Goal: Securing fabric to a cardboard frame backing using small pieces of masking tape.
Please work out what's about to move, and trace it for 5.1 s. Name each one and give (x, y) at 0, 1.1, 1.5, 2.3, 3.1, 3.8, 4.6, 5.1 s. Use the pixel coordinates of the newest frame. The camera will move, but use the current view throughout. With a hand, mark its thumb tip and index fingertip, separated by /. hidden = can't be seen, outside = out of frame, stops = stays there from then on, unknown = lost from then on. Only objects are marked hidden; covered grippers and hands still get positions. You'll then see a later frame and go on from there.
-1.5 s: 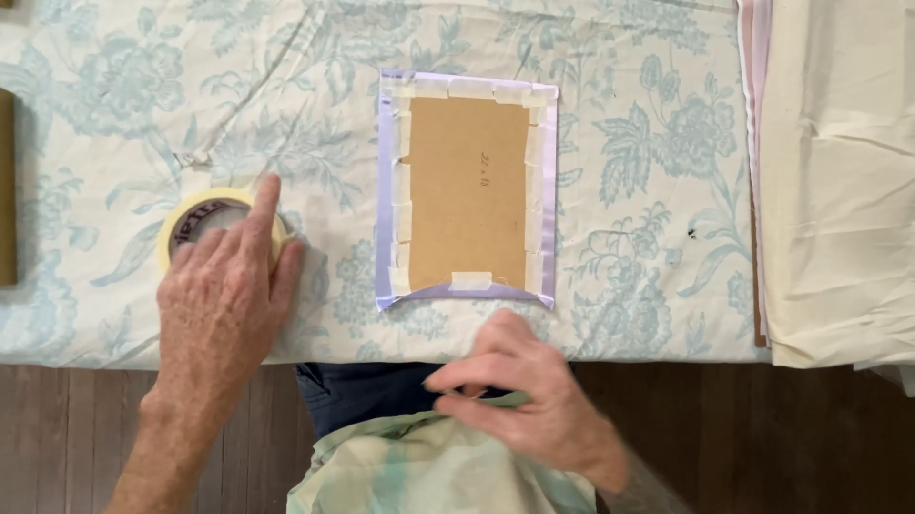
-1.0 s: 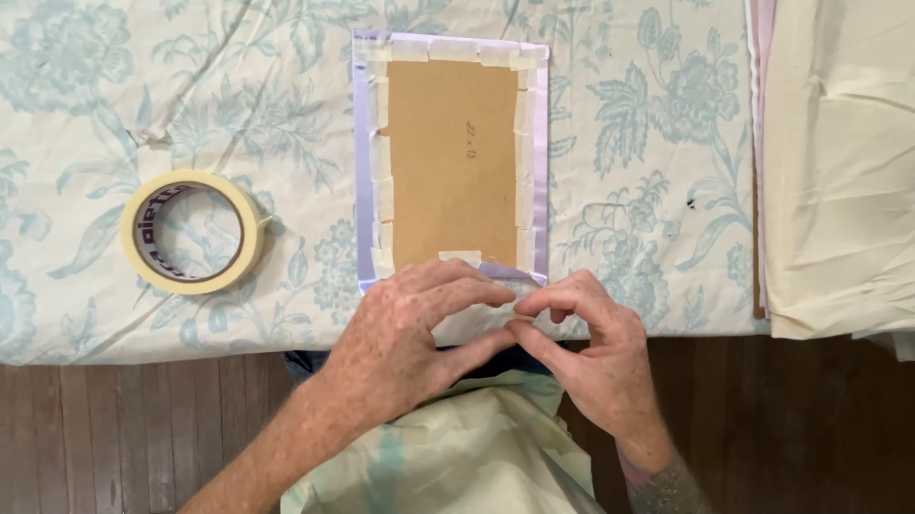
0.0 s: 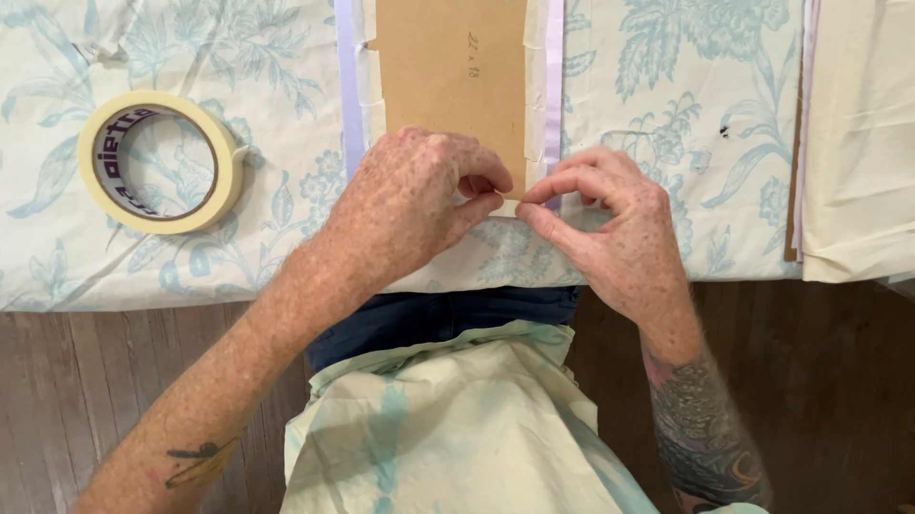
left hand: (493, 195)/(503, 195) (484, 184)/(502, 177) (484, 189)/(500, 175) (501, 198)/(503, 186) (481, 186)/(490, 196) (490, 187)/(474, 200) (490, 187)/(468, 196) (490, 189)/(469, 191)

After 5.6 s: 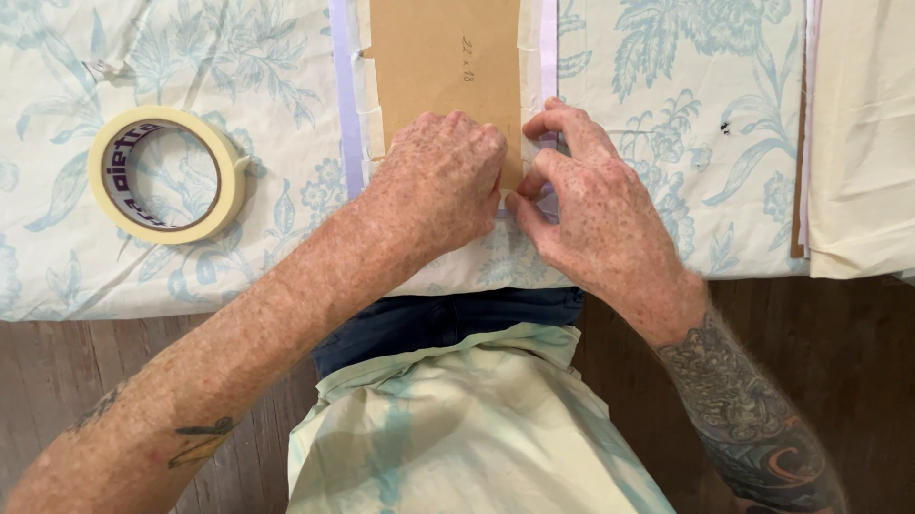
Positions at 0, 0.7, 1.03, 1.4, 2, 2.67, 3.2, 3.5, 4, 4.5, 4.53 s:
small piece of masking tape: (502, 200) (501, 201) (506, 196) (509, 198) (513, 192) (513, 195) (516, 193) (519, 193) (514, 195) (504, 191) (505, 189)
left hand: (492, 187)/(474, 177) (484, 199)/(483, 169) (459, 214)/(492, 194) (475, 246)/(498, 198) (483, 249)/(506, 197) (495, 245)/(504, 188) (498, 245)/(505, 182) (506, 241)/(508, 178) (538, 264)/(527, 175) (491, 243)/(482, 191) (494, 245)/(484, 191)
right hand: (517, 197)/(540, 208) (519, 200)/(539, 207) (519, 194)/(544, 207) (522, 187)/(549, 199) (523, 183)/(545, 195) (526, 187)/(541, 200) (522, 184)/(536, 189) (527, 180)/(538, 177) (569, 160)/(549, 152) (525, 177)/(534, 131) (514, 183)/(532, 129)

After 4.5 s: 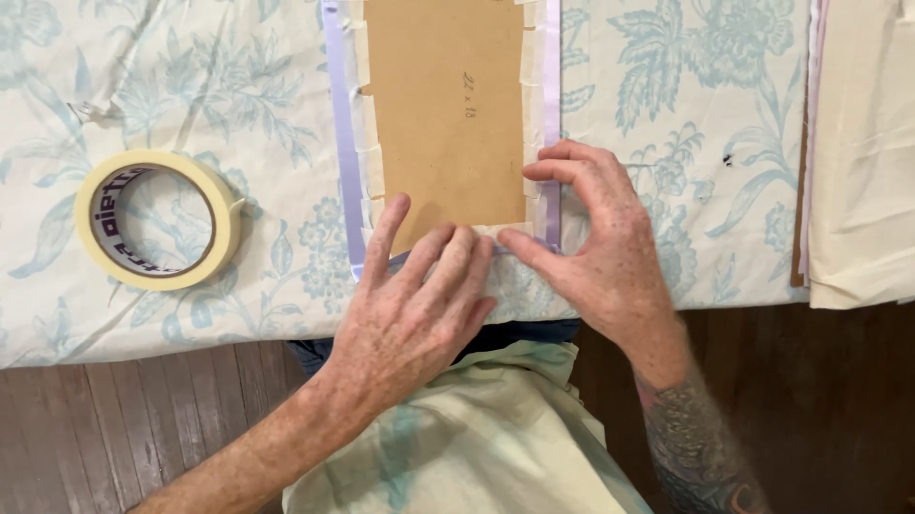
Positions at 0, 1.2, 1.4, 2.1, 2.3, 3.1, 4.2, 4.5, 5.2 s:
roll of masking tape: (156, 218) (144, 247) (152, 260) (172, 256) (169, 256) (127, 218) (146, 220) stops
small piece of masking tape: hidden hidden hidden (246, 231) (252, 231) (207, 463) (407, 258) (405, 258) (406, 250)
left hand: (492, 287)/(481, 236) (192, 297)/(171, 250) (201, 306)/(172, 251) (231, 260)/(237, 223) (225, 240)/(237, 221) (207, 206)/(199, 172) (395, 264)/(398, 246) (390, 253)/(402, 219) (388, 238)/(401, 201)
right hand: (512, 226)/(531, 174) (241, 285)/(198, 191) (193, 270)/(175, 222) (227, 260)/(203, 213) (232, 241)/(221, 223) (221, 461)/(196, 459) (425, 261)/(424, 231) (416, 253)/(416, 229) (417, 245)/(407, 216)

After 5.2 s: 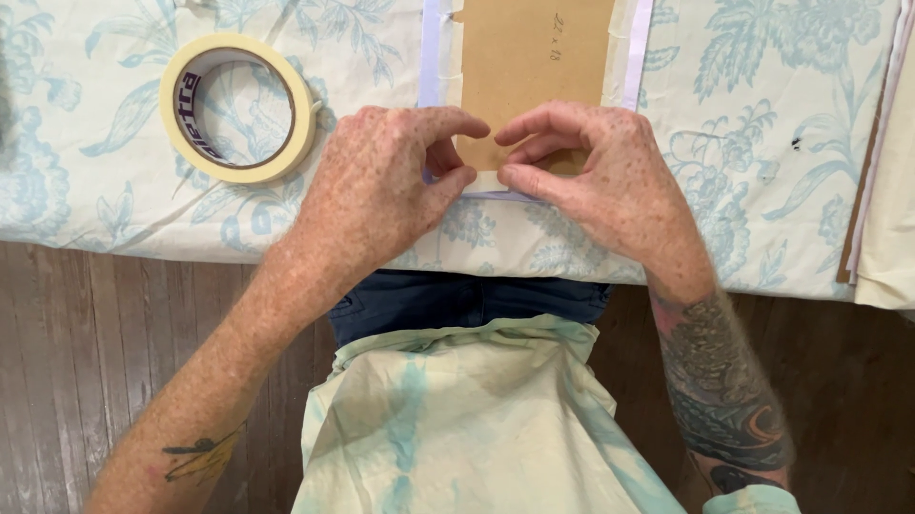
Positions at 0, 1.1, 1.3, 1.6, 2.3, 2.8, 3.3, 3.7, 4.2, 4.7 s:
left hand: (467, 168)/(485, 133) (461, 177)/(483, 138) (463, 178)/(481, 136) (471, 182)/(482, 138) (447, 157)/(461, 137) (476, 184)/(457, 183) (474, 185)/(459, 183) (470, 180)/(452, 173) (467, 163)/(449, 169) (483, 155)/(448, 172)
right hand: (500, 175)/(494, 145) (497, 179)/(499, 157) (496, 180)/(498, 159) (488, 183)/(496, 159) (490, 186)/(493, 159) (493, 186)/(495, 159) (494, 206)/(494, 173) (492, 194)/(503, 182) (495, 190)/(509, 178) (488, 193)/(512, 183)

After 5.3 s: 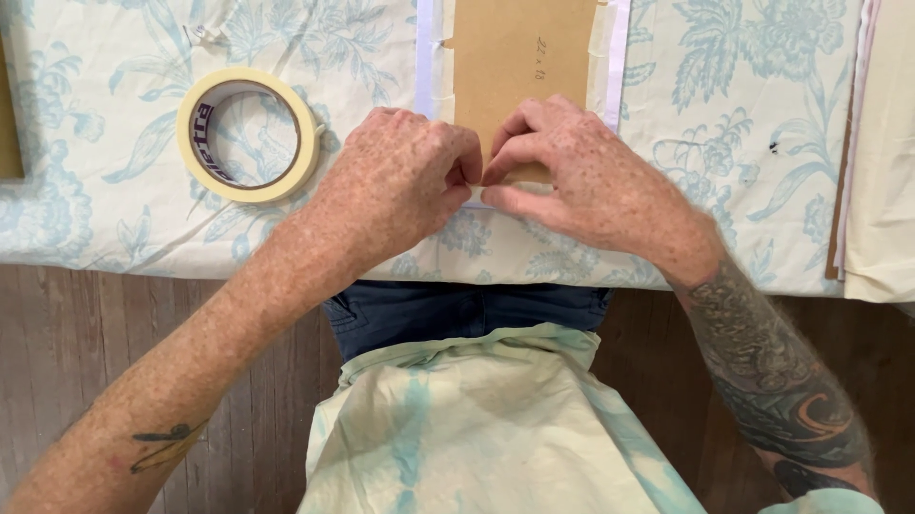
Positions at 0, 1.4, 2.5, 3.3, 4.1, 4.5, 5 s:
left hand: (452, 180)/(465, 184) (447, 168)/(462, 163) (462, 187)/(470, 151) (461, 142)/(446, 149) (440, 146)/(446, 150) stops
right hand: (488, 194)/(491, 184) (483, 191)/(507, 179) (479, 192)/(516, 183) (496, 184)/(502, 165) (502, 187)/(504, 182) (482, 203)/(491, 199) (502, 202)/(509, 202)

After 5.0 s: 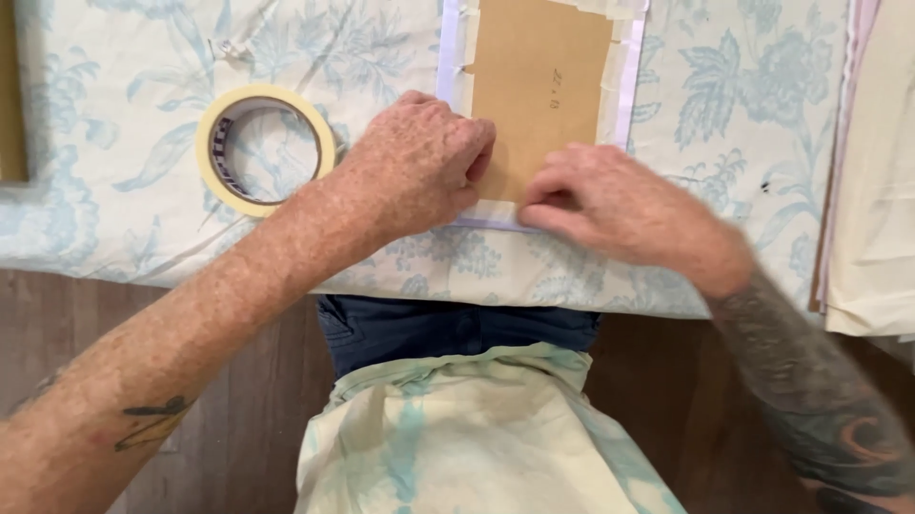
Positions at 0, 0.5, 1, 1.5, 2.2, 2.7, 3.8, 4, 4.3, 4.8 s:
roll of masking tape: (265, 148) (265, 148) (276, 163) (273, 184) (314, 170) (310, 165) (246, 126) (254, 129) stops
small piece of masking tape: hidden hidden hidden (350, 170) (394, 155) (396, 134) (527, 185) (534, 210) (519, 214) (453, 205)
left hand: (455, 172)/(461, 173) (430, 175)/(419, 126) (311, 215)/(310, 164) (326, 220)/(320, 142) (371, 161)/(369, 157) (372, 152)/(369, 146) (343, 143)/(323, 66) (387, 201)/(374, 181) (427, 226)/(427, 227) (438, 218)/(429, 213)
right hand: (514, 226)/(518, 226) (586, 153)/(586, 153) (360, 197)/(343, 114) (363, 168)/(363, 145) (378, 184)/(362, 108) (377, 146)/(373, 128) (521, 198)/(532, 151) (539, 222)/(542, 212) (525, 224)/(531, 203) (460, 223)/(457, 191)

